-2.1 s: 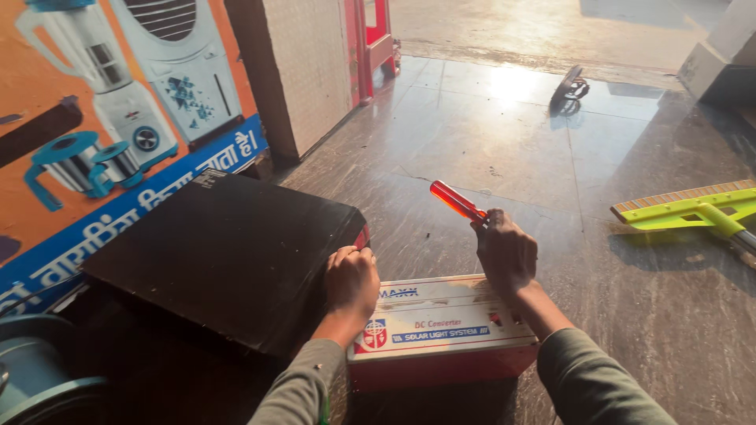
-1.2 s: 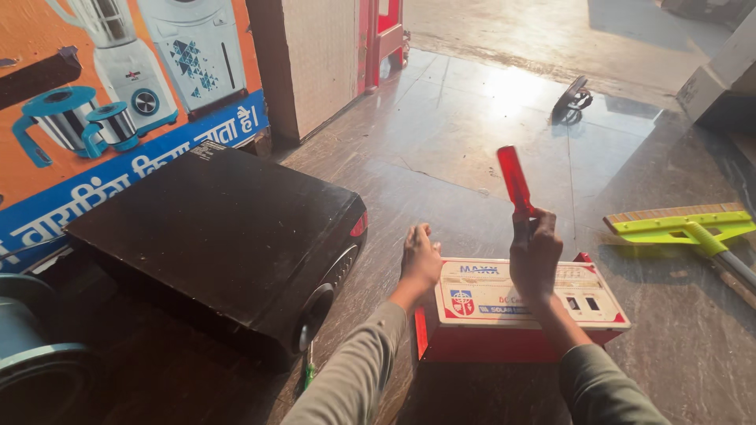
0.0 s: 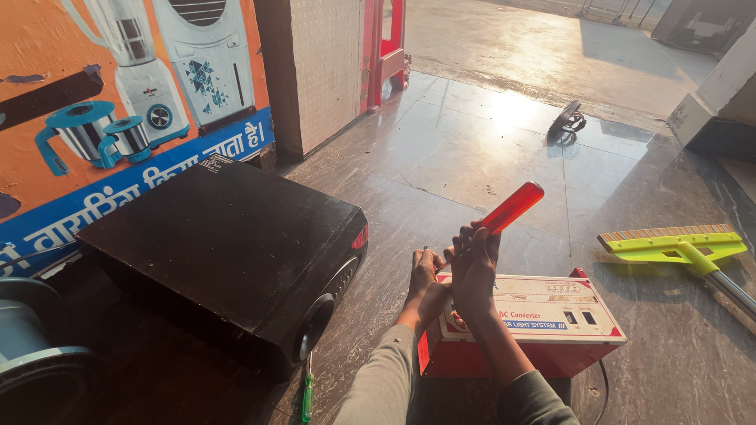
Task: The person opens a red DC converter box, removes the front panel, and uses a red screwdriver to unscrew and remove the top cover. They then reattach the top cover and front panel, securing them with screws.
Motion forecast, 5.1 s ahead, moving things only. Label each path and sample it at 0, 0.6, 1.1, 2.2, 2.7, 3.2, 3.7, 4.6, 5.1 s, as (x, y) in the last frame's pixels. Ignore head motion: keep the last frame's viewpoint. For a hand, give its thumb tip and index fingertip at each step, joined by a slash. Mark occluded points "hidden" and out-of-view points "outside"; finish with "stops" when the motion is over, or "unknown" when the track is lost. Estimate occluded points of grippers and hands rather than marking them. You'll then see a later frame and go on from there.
red-handled screwdriver: (496, 221) (470, 215) (451, 205) (466, 204) (457, 205) (465, 226) (470, 234) (465, 236) (450, 222)
left hand: (463, 279)/(441, 264) (460, 272)/(448, 252) (442, 260)/(444, 260) (447, 265)/(448, 263) (449, 266)/(448, 264) (444, 269)/(443, 268) stops
right hand: (484, 229)/(476, 224) (453, 225)/(447, 227) (433, 202)/(447, 192) (463, 205)/(455, 204) (466, 202)/(442, 216) (481, 225)/(457, 226) (487, 223)/(449, 213) (442, 231)/(436, 210) (459, 222)/(432, 227)

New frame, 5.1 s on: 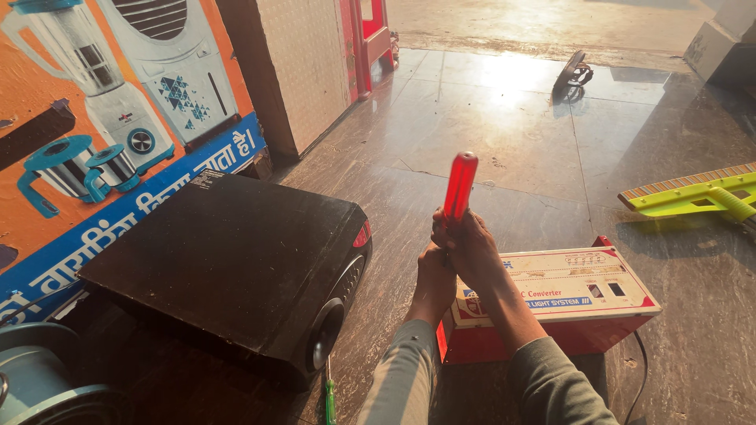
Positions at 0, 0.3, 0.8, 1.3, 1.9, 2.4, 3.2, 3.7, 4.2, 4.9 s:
red-handled screwdriver: (456, 204) (455, 207) (462, 200) (452, 197) (451, 199) (465, 197) (450, 196) (457, 195) (458, 194) (485, 192)
left hand: (454, 250)/(457, 247) (455, 249)/(456, 251) (455, 251)/(458, 247) (453, 251)/(457, 254) (454, 249)/(456, 248) (456, 251)/(458, 253) (455, 250)/(456, 252) (458, 247)/(456, 247) (458, 250)/(456, 250) (465, 254)/(438, 248)
right hand: (465, 203)/(438, 212) (495, 204)/(445, 199) (473, 204)/(441, 200) (471, 200)/(435, 200) (479, 204)/(439, 205) (480, 203)/(443, 210) (482, 204)/(440, 205) (492, 198)/(442, 201) (477, 200)/(439, 209) (470, 207)/(465, 200)

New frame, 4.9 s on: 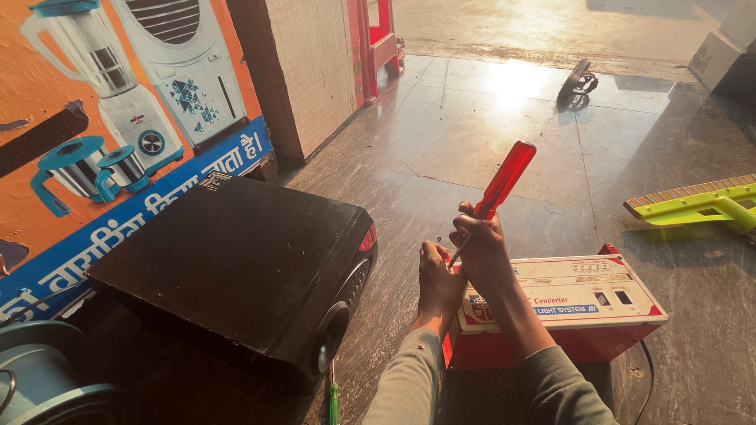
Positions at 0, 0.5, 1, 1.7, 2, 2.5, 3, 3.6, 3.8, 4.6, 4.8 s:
red-handled screwdriver: (491, 198) (539, 234) (542, 211) (556, 214) (519, 216) (486, 222) (500, 201) (621, 230) (603, 219) (522, 193) (474, 230)
red DC converter box with white front panel: (553, 308) (551, 308) (549, 311) (550, 310) (549, 310) (548, 304) (545, 302) (540, 293) (535, 289) (524, 301) (521, 310)
left hand: (470, 260)/(443, 254) (455, 257)/(446, 260) (442, 254)/(434, 254) (477, 253)/(468, 266) (478, 249)/(463, 259) (472, 244)/(463, 250) (451, 228)/(450, 244) (456, 218)/(452, 227) (452, 215)/(450, 228) (467, 276)/(462, 266) (457, 275)/(466, 275)
right hand: (476, 213)/(471, 206) (521, 221)/(506, 224) (518, 211)/(509, 219) (523, 219)/(517, 220) (518, 241)/(514, 239) (505, 248)/(498, 250) (516, 222)/(509, 219) (629, 254)/(631, 247) (617, 239)/(618, 234) (543, 196)/(533, 186) (502, 216)/(496, 214)

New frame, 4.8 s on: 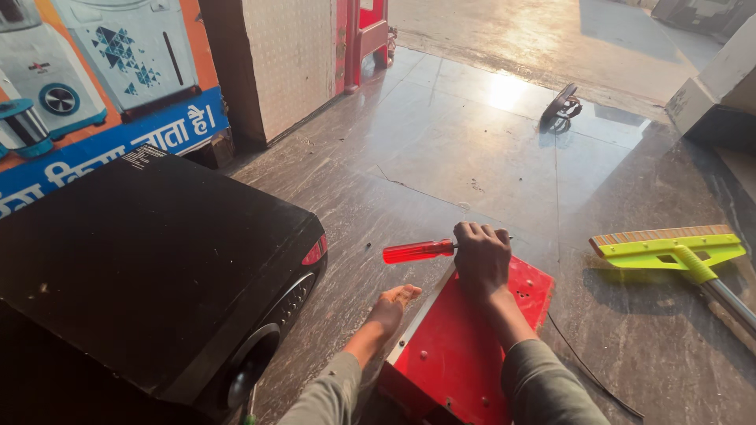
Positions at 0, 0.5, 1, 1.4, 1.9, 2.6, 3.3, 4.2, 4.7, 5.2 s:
red-handled screwdriver: (435, 249) (512, 241) (460, 250) (454, 241) (451, 251) (446, 246) (405, 244) (428, 225) (416, 250) (391, 262)
red DC converter box with white front panel: (470, 342) (469, 358) (466, 360) (463, 349) (463, 339) stops
left hand: (411, 293)/(421, 293) (426, 281)/(419, 292) (402, 314)/(411, 310) (412, 291)/(426, 288) (402, 293)/(414, 292) (402, 279)/(414, 279) (370, 218)/(397, 213) (442, 234)/(446, 238) (438, 256)/(422, 270) (408, 256)/(410, 271)
right hand: (466, 239)/(460, 235) (484, 249)/(473, 265) (440, 264)/(437, 287) (427, 260)/(422, 272) (410, 272)/(405, 279) (408, 264)/(401, 270) (379, 282)/(398, 287) (450, 237)/(440, 221) (433, 169)/(424, 172) (373, 190)/(365, 202)

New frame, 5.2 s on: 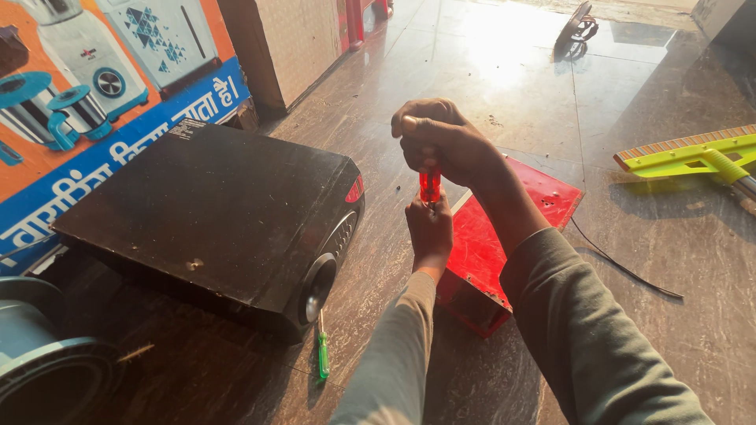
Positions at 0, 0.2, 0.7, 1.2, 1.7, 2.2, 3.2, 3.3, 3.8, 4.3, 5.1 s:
red-handled screwdriver: (430, 181) (436, 163) (442, 171) (447, 168) (437, 168) (425, 175) (435, 169) (436, 166) (443, 157) (446, 147) (455, 150)
left hand: (440, 187)/(443, 202) (441, 186)/(446, 190) (443, 193)/(447, 190) (448, 191)/(448, 194) (447, 191)/(446, 192) (437, 193)/(440, 200) (435, 190)/(438, 198) (438, 190)/(441, 197) (449, 195)/(444, 193) (451, 196)/(445, 195) (458, 199)/(450, 199)
right hand: (407, 115)/(399, 131) (416, 100)/(422, 107) (437, 127)/(435, 119) (474, 98)/(432, 112) (457, 105)/(426, 126) (430, 140)/(419, 141) (431, 149)/(427, 143) (437, 141)/(429, 143) (467, 120)/(425, 148) (450, 140)/(429, 155) (466, 144)/(442, 149)

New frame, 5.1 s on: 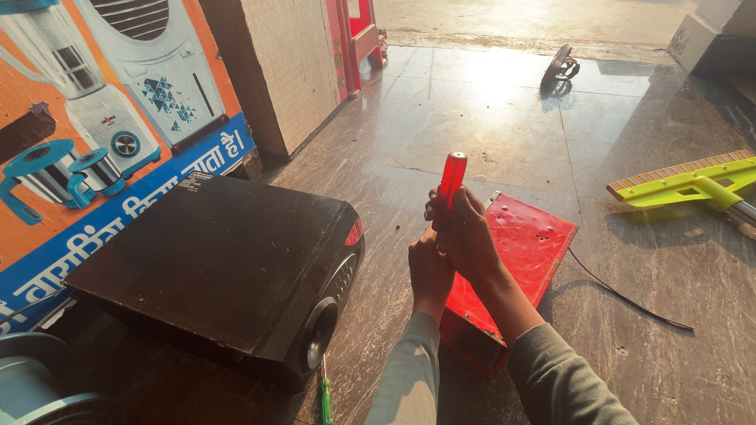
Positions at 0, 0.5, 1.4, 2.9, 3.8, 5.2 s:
red-handled screwdriver: (449, 192) (432, 211) (436, 204) (442, 215) (454, 217) (452, 197)
right hand: (459, 187)/(437, 192) (451, 176)/(413, 206) (455, 190)/(422, 214) (434, 159)/(441, 177) (488, 169)/(458, 177) (466, 191)/(437, 202)

